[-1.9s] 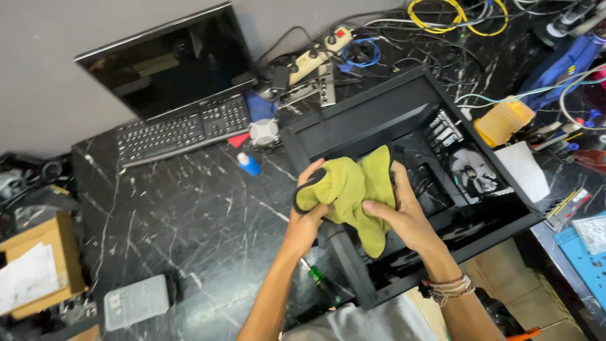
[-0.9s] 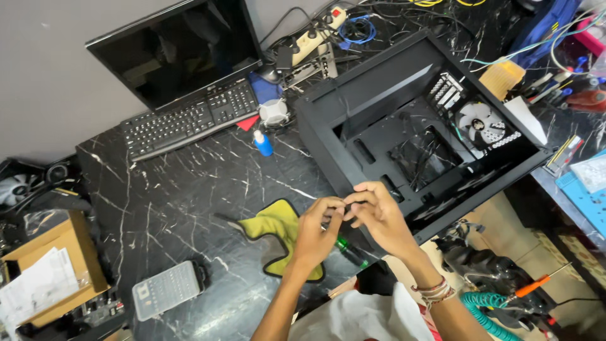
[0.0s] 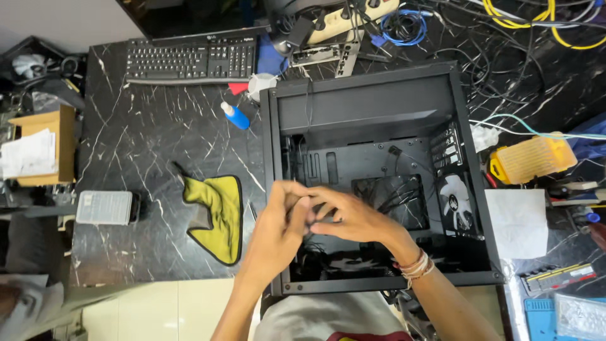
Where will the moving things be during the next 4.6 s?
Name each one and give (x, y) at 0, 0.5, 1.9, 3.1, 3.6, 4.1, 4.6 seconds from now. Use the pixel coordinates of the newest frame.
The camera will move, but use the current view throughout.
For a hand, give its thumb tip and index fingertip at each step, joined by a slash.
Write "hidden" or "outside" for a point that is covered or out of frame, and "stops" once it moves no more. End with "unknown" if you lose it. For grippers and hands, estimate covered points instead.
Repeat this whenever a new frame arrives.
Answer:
thin black fan cable with connector: hidden (336, 192) (354, 180) (362, 185) (362, 193) (362, 179) (367, 201)
black cable with Molex connector: hidden hidden hidden hidden (407, 146) (389, 172) (384, 205)
left hand: (304, 208)/(305, 202) (331, 201)/(333, 197) (357, 196)/(359, 181) (382, 190)/(386, 175) (387, 201)/(386, 195) (376, 196)/(383, 161) (383, 226)/(395, 206)
right hand: (313, 234)/(300, 200) (418, 169)/(416, 193) (372, 171)/(364, 165) (364, 218)/(379, 230) (403, 144)/(395, 172) (380, 180)/(381, 203) (388, 214)/(380, 212)

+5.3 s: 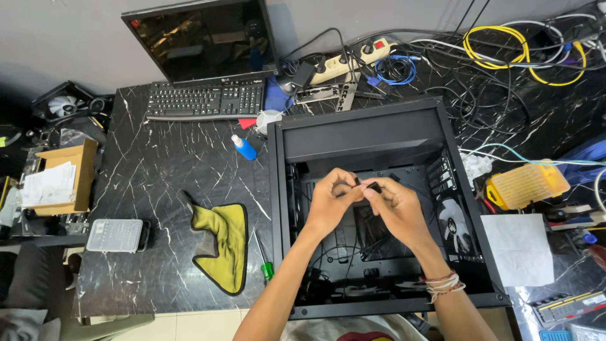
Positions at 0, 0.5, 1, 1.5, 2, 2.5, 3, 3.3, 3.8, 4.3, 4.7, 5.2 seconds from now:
thin black fan cable with connector: (352, 183) (348, 180) (356, 179) (356, 184) (360, 186) (364, 188) (379, 179) (381, 179) (380, 182) (374, 187) (370, 191) (370, 199)
black cable with Molex connector: (369, 187) (378, 181) (378, 185) (383, 182) (381, 182) (375, 185) (386, 177) (389, 177) (387, 178) (378, 179) (373, 184) (372, 190)
long black fan cable with connector: hidden hidden hidden hidden hidden hidden hidden (310, 121) (336, 133) (359, 163) (364, 173) (366, 182)
left hand: (366, 194)/(357, 191) (353, 189)/(353, 179) (357, 185)/(358, 176) (353, 183)/(360, 177) (360, 197)/(361, 183) (368, 198)/(366, 185) (335, 169)/(335, 159) (307, 137)/(305, 126) (335, 148)/(331, 127) (351, 168)/(365, 160) (358, 178)/(368, 178) (367, 187)/(369, 187)
right hand: (368, 198)/(362, 189) (378, 195)/(372, 181) (377, 196)/(375, 187) (383, 192)/(378, 187) (380, 194)/(378, 181) (374, 196)/(374, 184) (387, 191)/(388, 182) (389, 188)/(390, 183) (388, 190)/(390, 183) (382, 195)/(381, 187) (375, 197)/(376, 192) (378, 201)/(375, 194)

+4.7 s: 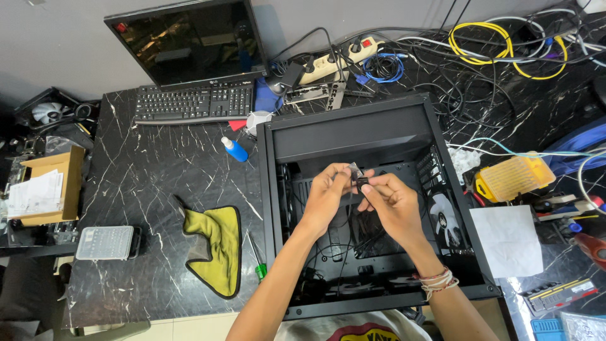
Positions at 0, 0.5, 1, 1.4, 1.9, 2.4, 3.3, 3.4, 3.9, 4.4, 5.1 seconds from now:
thin black fan cable with connector: (360, 189) (361, 197) (363, 200) (364, 197) (350, 197) hidden hidden hidden hidden hidden hidden
black cable with Molex connector: (363, 182) (362, 188) (361, 194) (362, 190) (346, 191) (313, 167) (334, 181) (346, 188) (387, 232) (386, 234) (345, 205)
long black fan cable with connector: (354, 171) (356, 180) (357, 185) (359, 182) (339, 183) (297, 162) (327, 191) (338, 195) (373, 229) (327, 205) (329, 209)
left hand: (349, 177)/(358, 176) (356, 185)/(359, 185) (358, 189)/(358, 180) (361, 190)/(360, 179) (338, 191)/(340, 179) (308, 170)/(312, 163) (322, 203)/(344, 179) (336, 207)/(356, 185) (374, 248)/(382, 227) (343, 210)/(327, 217) (326, 211)/(335, 191)
right hand: (365, 195)/(366, 190) (368, 198)/(366, 192) (364, 197)/(360, 202) (368, 194)/(364, 200) (355, 203)/(350, 199) (335, 227)/(335, 219) (319, 270)/(329, 245) (331, 273)/(341, 248) (374, 243)/(383, 217) (385, 244)/(380, 238) (347, 213)/(343, 207)

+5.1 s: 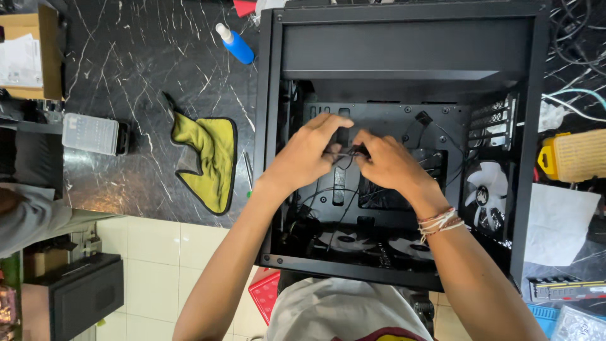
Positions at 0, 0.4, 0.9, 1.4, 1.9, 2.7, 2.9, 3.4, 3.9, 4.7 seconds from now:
black PC case: (398, 147) (398, 147) (398, 147) (398, 147) (391, 154) (426, 172) (417, 175) (382, 143) (405, 151) (379, 104)
black cable with Molex connector: (361, 150) (354, 149) (359, 160) (365, 190) (356, 247) (408, 234) (425, 235) (489, 200) (515, 94) (318, 12)
long black fan cable with connector: (339, 154) (336, 159) (335, 169) (324, 207) (329, 228) (338, 275) (338, 273) (287, 246) hidden hidden
left hand: (335, 155)/(352, 132) (326, 183)/(335, 143) (323, 196)/(335, 160) (334, 221)/(326, 204) (331, 234)/(319, 229) (351, 291)/(347, 280) (322, 325)/(357, 277) (255, 289)/(278, 248) (191, 301)/(257, 233) (222, 240)/(241, 196)
right hand: (360, 161)/(358, 151) (358, 155)/(355, 157) (351, 170)/(358, 162) (357, 211)/(363, 201) (330, 277)/(358, 265) (393, 228)/(416, 253) (406, 229)/(431, 260) (457, 212)/(480, 234) (495, 151)/(491, 141) (319, 46)/(329, 44)

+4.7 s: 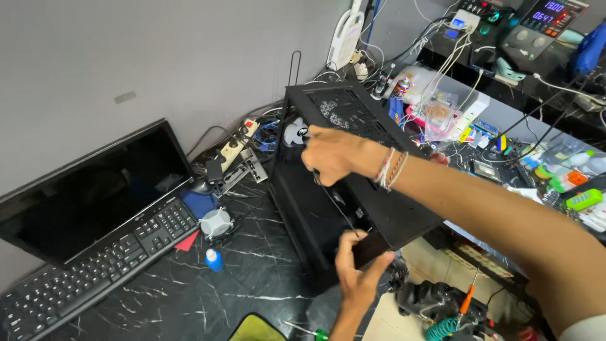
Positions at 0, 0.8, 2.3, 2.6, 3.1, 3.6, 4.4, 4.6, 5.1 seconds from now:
black PC case: (348, 185) (351, 197) (346, 206) stops
black cable with Molex connector: (316, 173) hidden (324, 281) (316, 286) (298, 277) (291, 283) (284, 277) stops
long black fan cable with connector: hidden hidden (312, 284) (307, 286) (291, 280) (285, 286) (278, 281) stops
left hand: (392, 258)/(369, 247) (401, 302)/(376, 277) (319, 293)/(318, 284) (313, 296)/(314, 284) (294, 288)/(293, 279) (283, 297)/(282, 284) (278, 289)/(274, 282) (279, 288)/(276, 283) (282, 289)/(283, 283)
right hand: (327, 181)/(330, 177) (329, 256)/(326, 245) (324, 287)/(322, 285) (318, 289)/(315, 286) (293, 281)/(293, 277) (297, 286)/(295, 280) (294, 275)/(288, 274) stops

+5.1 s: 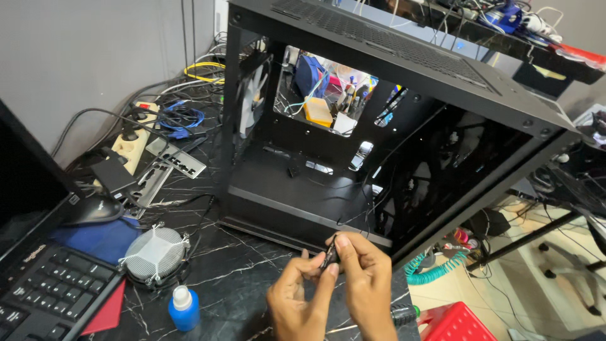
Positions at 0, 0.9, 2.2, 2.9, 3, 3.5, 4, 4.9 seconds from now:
black PC case: (374, 133) (374, 133) (374, 133) (374, 133) (374, 133) (372, 133) (363, 134) (351, 126)
black cable with Molex connector: (331, 254) (337, 255) (427, 238) hidden hidden hidden hidden hidden
long black fan cable with connector: (325, 264) (333, 266) (419, 242) hidden hidden hidden hidden hidden
left hand: (335, 273)/(330, 265) (343, 288)/(343, 287) (427, 247)/(409, 237) (467, 235)/(453, 243) (466, 231)/(457, 251) (460, 240)/(445, 260) (429, 276)/(422, 307) (442, 267)/(436, 285)
right hand: (341, 245)/(328, 251) (344, 236)/(332, 251) (450, 239)/(433, 259) (457, 212)/(452, 208) (459, 193)/(448, 179) (459, 187)/(446, 153) (470, 197)/(440, 171) (459, 201)/(440, 188)

